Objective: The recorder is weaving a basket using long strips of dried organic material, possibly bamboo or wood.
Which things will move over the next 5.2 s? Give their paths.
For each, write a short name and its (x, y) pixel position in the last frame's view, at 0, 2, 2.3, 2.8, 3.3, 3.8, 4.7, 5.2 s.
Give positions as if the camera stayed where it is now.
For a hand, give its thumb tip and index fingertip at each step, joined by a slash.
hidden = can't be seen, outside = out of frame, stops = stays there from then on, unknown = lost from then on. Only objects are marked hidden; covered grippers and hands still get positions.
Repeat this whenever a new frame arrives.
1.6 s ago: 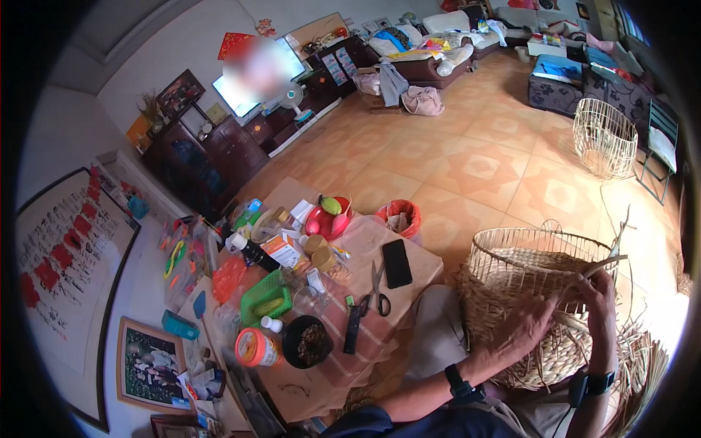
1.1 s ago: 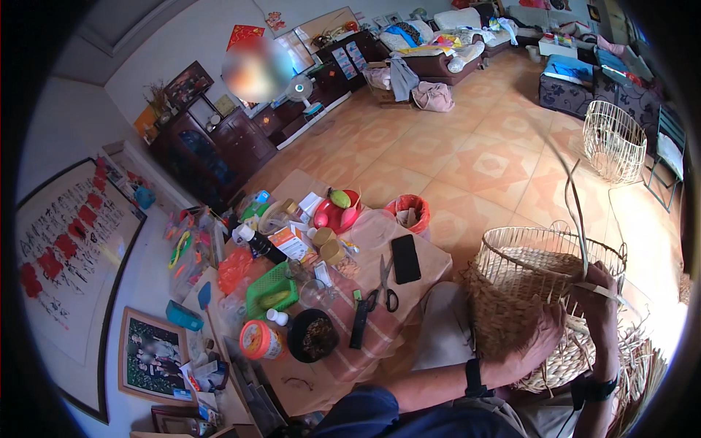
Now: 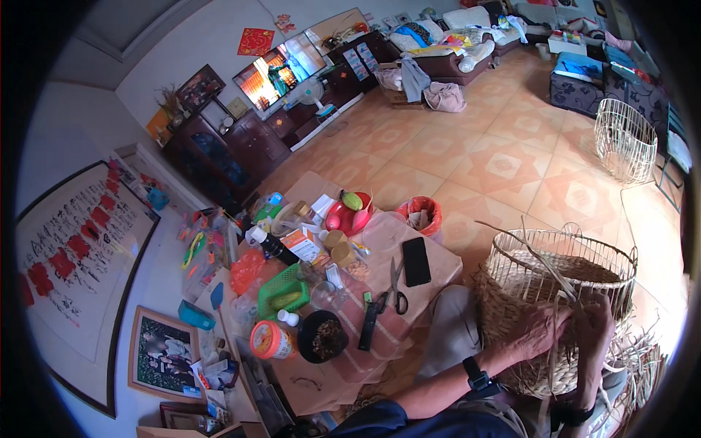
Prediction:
partly woven straw basket: (555, 309) (556, 310) (562, 315) (577, 318) (571, 312) (573, 311) (564, 312) (556, 307)
bunch of dried weaving strands: (570, 298) (584, 335) (588, 346) (567, 347) (557, 344) (567, 351) (595, 341) (582, 318)
single dried straw strip: hidden hidden hidden (582, 418) (565, 420) (577, 417) (639, 357) (593, 325)
left hand: (567, 321)/(565, 314) (570, 312)/(561, 312) (568, 316)/(560, 318) (549, 303)/(540, 305) (538, 302)/(530, 305) (551, 310)/(542, 310) (565, 309)/(565, 305) (568, 304)/(571, 299)
right hand: (580, 311)/(588, 298) (622, 370)/(630, 357) unknown

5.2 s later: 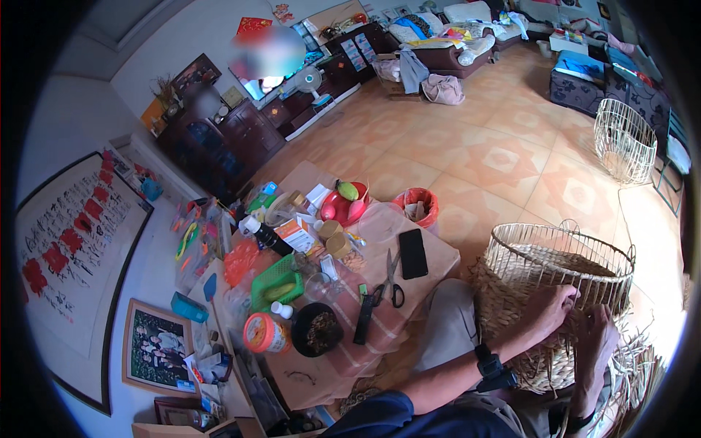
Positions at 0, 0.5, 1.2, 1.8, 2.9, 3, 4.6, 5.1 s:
bunch of dried weaving strands: (580, 315) (574, 316) (573, 314) (579, 325) (584, 331) (584, 332) (577, 311) (593, 308)
left hand: (567, 301)/(570, 296) (562, 305)/(567, 298) (560, 306)/(562, 300) (560, 317)/(562, 311) (566, 306)/(575, 296) (566, 306)/(573, 298) (562, 309)/(569, 301) (564, 314)/(563, 304)
right hand: (585, 314)/(590, 316) (580, 308)/(583, 309) (576, 309)/(581, 308) (586, 323)/(594, 314) (593, 347)/(603, 332) (592, 350)/(603, 336) (574, 320)/(578, 314) (633, 296)/(640, 293)

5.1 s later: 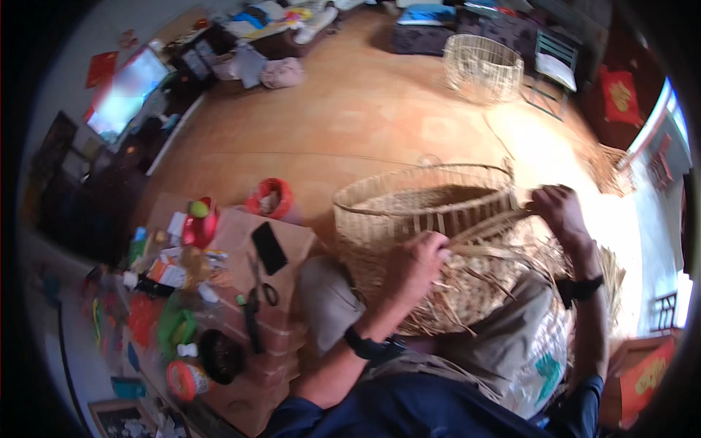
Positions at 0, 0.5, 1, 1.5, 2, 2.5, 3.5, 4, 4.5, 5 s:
bunch of dried weaving strands: (487, 235) (490, 236) (494, 209) (494, 204) (460, 247) (466, 238) (479, 270) (446, 261) (462, 264) (464, 281)
left hand: (452, 253)/(447, 243) (456, 249)/(450, 243) (456, 262)/(455, 236) (465, 264)/(461, 233) (472, 266)/(464, 240) (469, 270)/(466, 246) (457, 284)/(450, 258) (403, 250)/(414, 231) (408, 250)/(424, 238) (403, 246)/(416, 231)
right hand: (536, 209)/(542, 204) (528, 253)/(532, 236) (483, 203)/(487, 216) (478, 227)/(477, 231) (470, 234)/(465, 219) (490, 258)/(498, 249) (499, 235)/(511, 252) (487, 238)/(483, 238) (511, 255)/(500, 259) (535, 283)/(526, 282)

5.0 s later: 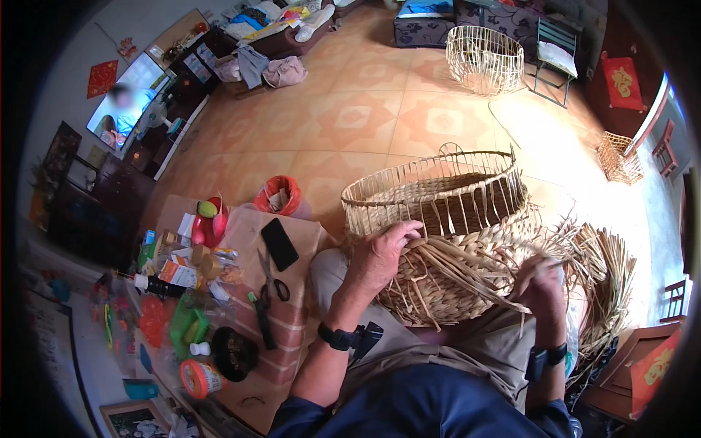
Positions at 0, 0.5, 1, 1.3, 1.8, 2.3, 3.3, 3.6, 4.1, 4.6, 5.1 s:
bunch of dried weaving strands: (466, 268) (462, 264) (449, 271) (474, 233) (482, 246) (476, 212) (460, 230) (440, 245) (435, 223) (456, 230) (424, 221)
left hand: (403, 238)/(414, 222) (417, 240)/(426, 227) (421, 261)/(431, 237) (426, 242)/(424, 232) (432, 250)/(434, 239) (434, 240)/(430, 230) (439, 251)/(435, 224) (435, 257)/(438, 235) (431, 259)/(438, 230) (430, 255)/(440, 227) (431, 247)/(437, 231)
right hand: (537, 267)/(528, 266) (476, 297)/(489, 277) (454, 323)/(452, 312) (585, 208)/(562, 209) (463, 272)/(471, 273) (519, 234)/(503, 229) (452, 226)/(451, 204) (442, 222)/(441, 219) (456, 235)/(465, 222) (495, 240)/(501, 232) (456, 242)/(468, 234)

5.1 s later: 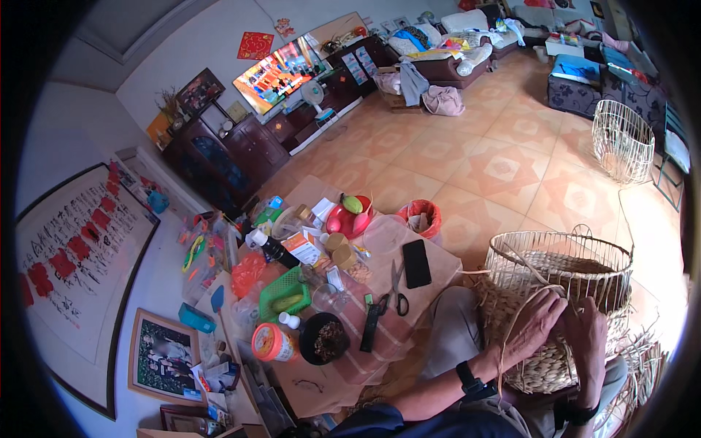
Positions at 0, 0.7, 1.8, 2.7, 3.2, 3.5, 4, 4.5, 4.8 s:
bunch of dried weaving strands: (553, 290) (583, 320) (571, 324) (575, 331) (581, 326) (591, 300) (601, 295) (597, 288) (578, 300)
left hand: (551, 315)/(561, 303) (553, 314)/(564, 303) (555, 307)/(562, 302) (555, 305)/(565, 301) (562, 319)/(566, 304) (563, 314)/(563, 306) (558, 321)/(567, 295) (561, 327)/(565, 299) (561, 331)/(568, 309)
right hand: (568, 318)/(579, 314) (619, 333)/(612, 333) (564, 345)/(577, 330) (580, 355)/(575, 367) (614, 340)/(601, 348) (633, 337)/(628, 334) (600, 290)/(599, 292) (588, 298)/(590, 303) (574, 308)/(574, 308)

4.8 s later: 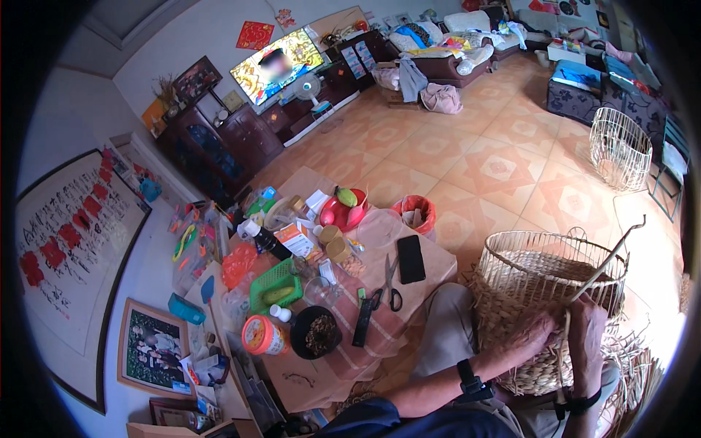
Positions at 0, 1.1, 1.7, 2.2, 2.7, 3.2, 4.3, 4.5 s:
bunch of dried weaving strands: (572, 301) (556, 291) (563, 296) (574, 311) (581, 334) stops
left hand: (554, 332)/(562, 310) (563, 317)/(557, 308) (567, 310)/(559, 311) (568, 309)/(560, 311) (568, 310)/(558, 312) (568, 308)/(556, 311) (564, 301)/(554, 304) (564, 301)/(554, 304)
right hand: (568, 309)/(568, 309) (572, 312)/(578, 309) (572, 322)/(583, 327) (592, 322)/(589, 328) (615, 345)/(622, 330) (611, 346)/(609, 348) (625, 340)/(619, 348) (624, 341)/(621, 345)

